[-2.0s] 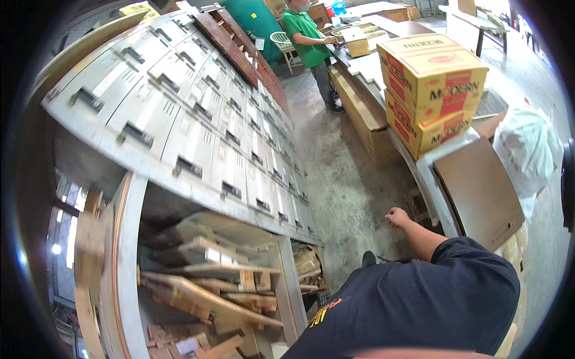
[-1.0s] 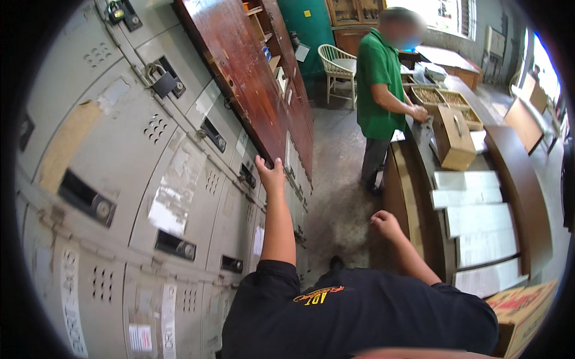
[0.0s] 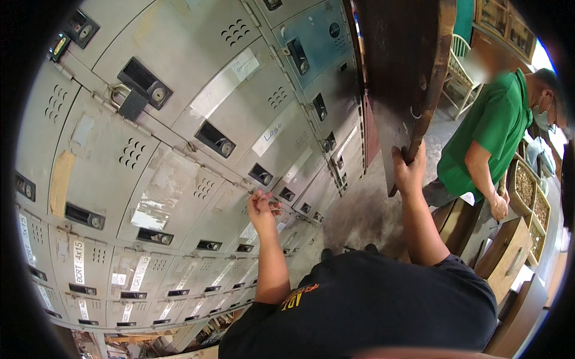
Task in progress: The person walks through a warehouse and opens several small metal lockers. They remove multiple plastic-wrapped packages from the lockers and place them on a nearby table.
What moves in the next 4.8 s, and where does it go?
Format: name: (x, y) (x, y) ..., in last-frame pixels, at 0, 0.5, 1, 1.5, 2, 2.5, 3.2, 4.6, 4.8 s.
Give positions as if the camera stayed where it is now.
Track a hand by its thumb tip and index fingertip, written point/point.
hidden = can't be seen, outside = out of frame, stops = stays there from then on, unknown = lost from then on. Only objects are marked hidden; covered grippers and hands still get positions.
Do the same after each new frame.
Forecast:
dark red wooden cabinet door: (402, 76) (425, 188) stops
grey locker door labelled Logo: (279, 145) (279, 145) (279, 145) (279, 145) (279, 145) (280, 144) (340, 140) (388, 166) (388, 166)
left hand: (264, 194)/(262, 191) (265, 203)/(267, 201) (242, 216)/(247, 214) (245, 229)/(249, 227) (248, 221)/(252, 219) (225, 154)/(219, 138) (201, 200)/(202, 194) (175, 201)/(163, 194) (175, 202)/(164, 195)
right hand: (397, 148)/(410, 131) (386, 187)/(404, 175) (260, 179)/(264, 168) (236, 165)/(248, 155) (234, 170)/(236, 150) (257, 190)/(260, 174) (371, 186)/(379, 177) (293, 139)/(293, 135) (298, 142)/(294, 141)

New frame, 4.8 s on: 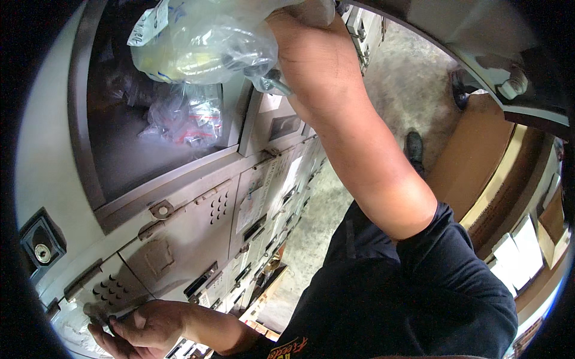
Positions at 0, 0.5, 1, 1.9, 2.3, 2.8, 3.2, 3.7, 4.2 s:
grey locker door with round stickers: (277, 112) (277, 112) (277, 112) (277, 112) (300, 74) (340, 92) (422, 93) (441, 105) (421, 54)
plastic bag of cream-colored parts: (207, 45) (122, 124) (145, 118) stops
clear parts bag with red stripe: (187, 115) (190, 111) (194, 108) (206, 104) stops
large clear bag of metal parts: hidden hidden hidden hidden hidden (278, 67) (278, 67) (278, 67) (269, 57)
left hand: (112, 323)/(97, 330) (117, 330)/(104, 332) (116, 331)/(106, 331) (108, 324)/(100, 322) (109, 321)/(100, 321) (106, 321)/(102, 322) (103, 315)/(95, 320) (102, 315)/(95, 318) (102, 312)/(93, 316)
right hand: (255, 5)/(247, 12) (155, 115)/(143, 93) (191, 73)/(193, 64) (239, 169)/(220, 141) (291, 154)/(285, 128) (368, 162)/(358, 142) (447, 128)/(434, 107) (459, 120)/(453, 102) (243, 70)/(257, 71)

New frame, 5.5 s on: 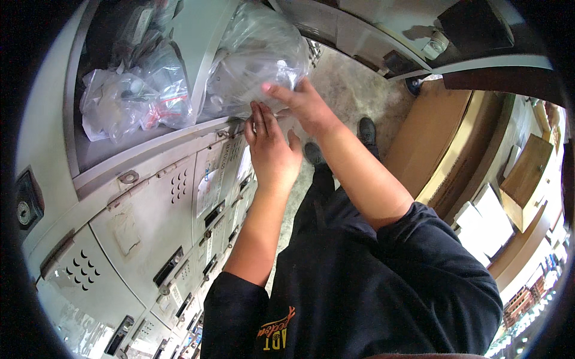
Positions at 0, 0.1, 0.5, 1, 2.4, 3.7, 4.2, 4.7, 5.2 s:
grey locker door with round stickers: (359, 38) (359, 38) (359, 38) (359, 38) (353, 39) (256, 54) (261, 33) (262, 55) (263, 58)
large clear bag of metal parts: (258, 63) (257, 63) (259, 66) (259, 69) (242, 61) hidden hidden hidden hidden
left hand: (288, 129)/(263, 102) (288, 132)/(268, 105) (258, 113)/(263, 112) (266, 111)/(263, 103) (303, 153)/(306, 148) (253, 130)/(250, 111) (251, 120)/(247, 103) (264, 187)/(266, 176) (269, 176)/(272, 165)
right hand: (267, 82)/(282, 72) (268, 83)/(278, 72) (280, 79)/(282, 71) (286, 88)/(280, 73) (377, 84)/(392, 70) (246, 130)/(233, 98) (222, 134)/(226, 101) (231, 144)/(232, 105) (228, 128)/(237, 119)

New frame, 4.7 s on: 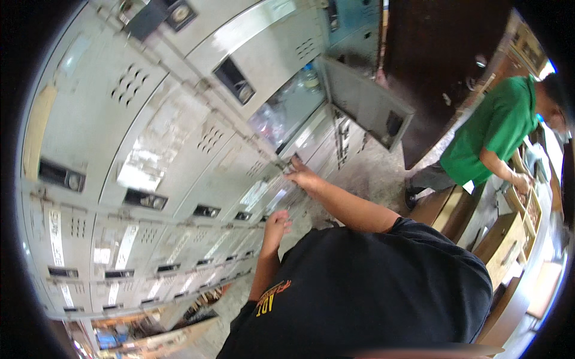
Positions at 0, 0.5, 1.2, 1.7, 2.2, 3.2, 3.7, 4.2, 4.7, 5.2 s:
plastic bag of cream-colored parts: (264, 121) (264, 121) (264, 121) (254, 115) (281, 100) (329, 133) (325, 160) (370, 199) (397, 284) (399, 290)
left hand: (282, 215)/(285, 211) (289, 207)/(293, 203) (276, 207)/(279, 206) (266, 184)/(268, 177) (271, 176)/(273, 170) (318, 179)/(317, 166) (304, 173)/(296, 159) (326, 209)/(329, 199) (340, 205)/(344, 199) (307, 204)/(309, 195)
right hand: (278, 176)/(284, 159) (283, 165)/(287, 165) (275, 155)/(282, 159) (253, 127)/(252, 107) (296, 87)/(288, 84) (337, 130)/(322, 129) (340, 134)/(316, 133) (356, 203)/(358, 195) (387, 283)/(405, 288) (393, 257)/(404, 260)

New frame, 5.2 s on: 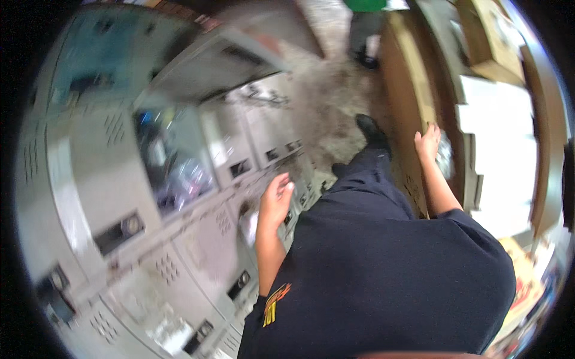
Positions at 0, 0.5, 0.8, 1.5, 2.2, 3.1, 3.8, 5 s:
left hand: (290, 187)/(285, 177) (199, 276)/(193, 264) (191, 302)/(185, 298) (196, 288)/(194, 287) (198, 291)/(200, 290) stops
right hand: (406, 130)/(418, 122) (193, 193)/(177, 177) (167, 195)/(163, 188) (141, 201)/(138, 196) (143, 180)/(139, 174) (135, 188)/(131, 183) (137, 208)/(139, 209) (130, 183)/(125, 169)

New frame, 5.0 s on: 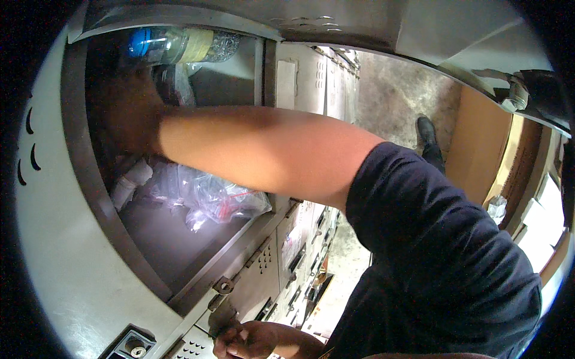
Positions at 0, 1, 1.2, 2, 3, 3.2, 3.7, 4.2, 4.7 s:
clear parts bag with red stripe: (216, 196) (216, 196) (216, 196) (216, 196) (225, 158) (224, 159) (338, 241) (353, 278) (345, 269)
left hand: (229, 358)/(220, 344) (229, 343)/(215, 334) (231, 342)/(216, 334) (234, 350)/(226, 334) (295, 283)/(298, 272) (314, 263)/(317, 249) (325, 225)/(310, 192) (295, 248)/(323, 201) (327, 272)/(322, 224)
right hand: (108, 137)/(105, 110) (119, 145)/(108, 111) (122, 163)/(107, 130) (157, 191)/(134, 154) (228, 106)/(227, 97) (240, 100)/(238, 96) (344, 179)/(325, 172) (354, 243)/(329, 215) (189, 171)/(174, 145)

